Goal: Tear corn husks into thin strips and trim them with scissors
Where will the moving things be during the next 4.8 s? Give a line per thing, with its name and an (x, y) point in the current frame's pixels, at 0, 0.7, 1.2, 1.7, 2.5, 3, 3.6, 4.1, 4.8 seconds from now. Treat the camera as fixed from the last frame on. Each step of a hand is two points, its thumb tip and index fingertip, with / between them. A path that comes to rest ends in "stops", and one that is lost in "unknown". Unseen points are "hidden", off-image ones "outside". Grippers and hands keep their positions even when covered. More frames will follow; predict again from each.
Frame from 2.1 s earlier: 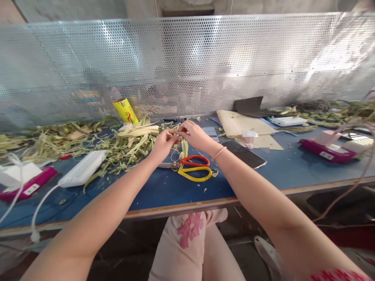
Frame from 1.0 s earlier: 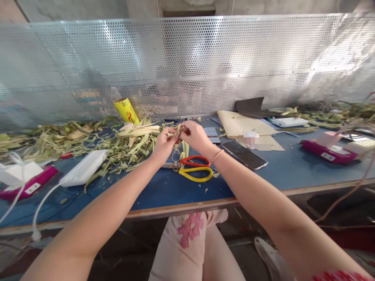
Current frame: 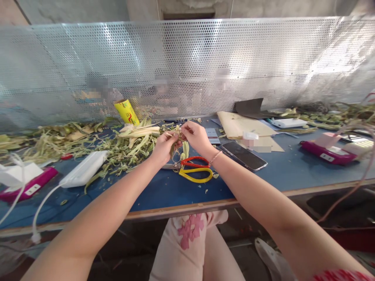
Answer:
left hand: (181, 134)/(177, 135) (173, 131)/(173, 132) (180, 133)/(178, 134) (183, 133)/(180, 135) (182, 132)/(181, 135) (180, 132)/(181, 133) (181, 131)/(179, 133) (180, 131)/(177, 133) (178, 133)/(177, 134)

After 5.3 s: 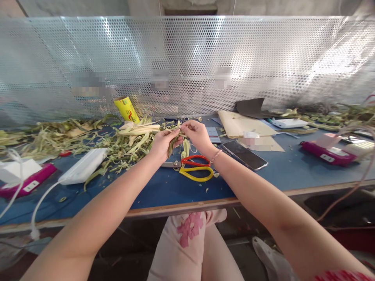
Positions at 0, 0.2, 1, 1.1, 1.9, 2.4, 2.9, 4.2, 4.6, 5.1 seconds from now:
left hand: (180, 130)/(178, 132) (181, 129)/(176, 130) (182, 130)/(177, 131) (182, 130)/(177, 131) (179, 129)/(176, 129) (181, 130)/(179, 131) (181, 128)/(177, 130) (173, 124)/(171, 130) (169, 123)/(169, 129) (165, 125)/(165, 129)
right hand: (181, 127)/(181, 131) (181, 127)/(180, 130) (178, 127)/(177, 129) (178, 127)/(177, 129) (179, 123)/(183, 130) (178, 123)/(184, 129) (179, 121)/(181, 128) (177, 124)/(179, 129) (176, 125)/(179, 129) (172, 128)/(175, 132)

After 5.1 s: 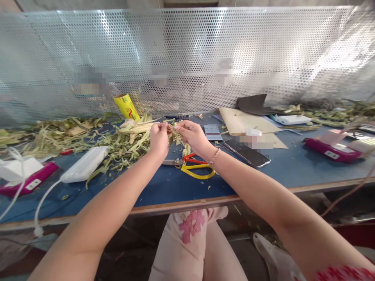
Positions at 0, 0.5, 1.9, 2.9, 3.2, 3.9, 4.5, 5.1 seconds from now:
small bundle of green corn husk strips: (174, 133) (177, 136) (174, 135) (181, 133) (182, 133) (182, 132) (180, 134) (178, 135)
left hand: (166, 122)/(165, 126) (172, 121)/(171, 127) (173, 126)/(170, 128) (184, 128)/(179, 126) (185, 130)/(181, 128) (187, 134)/(184, 134) (182, 127)/(180, 130) (178, 128)/(177, 129)
right hand: (173, 125)/(176, 130) (176, 123)/(180, 128) (172, 126)/(175, 131) (184, 116)/(185, 123) (184, 118)/(185, 124) (182, 121)/(184, 125) (181, 121)/(184, 126) (177, 128)/(181, 132)

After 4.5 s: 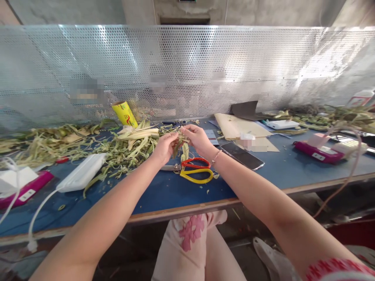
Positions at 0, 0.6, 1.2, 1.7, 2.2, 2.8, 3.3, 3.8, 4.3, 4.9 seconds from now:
small bundle of green corn husk strips: (179, 140) (177, 141) (176, 144) (177, 145) (176, 141) (174, 139) (170, 139) (177, 136) stops
left hand: (181, 134)/(179, 136) (177, 134)/(176, 136) (181, 134)/(178, 135) (180, 134)/(177, 136) (178, 129)/(176, 135) (174, 130)/(172, 133) (167, 130)/(167, 132) (173, 127)/(173, 132) (179, 134)/(174, 132) (178, 134)/(177, 132)
right hand: (179, 128)/(182, 132) (175, 134)/(179, 138) (174, 139)/(176, 140) (176, 143)/(181, 143) (174, 140)/(181, 140) (177, 137)/(181, 140) (176, 140)/(182, 143) (182, 132)/(188, 137) (192, 124)/(191, 125) (179, 134)/(181, 136)

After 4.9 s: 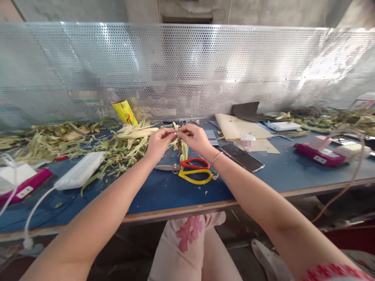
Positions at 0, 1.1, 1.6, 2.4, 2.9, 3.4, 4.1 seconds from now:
small bundle of green corn husk strips: (176, 136) (176, 137) (175, 137) (174, 145) (175, 147) (178, 148) (179, 151)
left hand: (178, 133)/(176, 132) (179, 135)/(174, 133) (176, 135)/(169, 133) (176, 138)/(173, 139) (174, 139)/(175, 138) (180, 140)/(181, 138) (180, 140)/(178, 141)

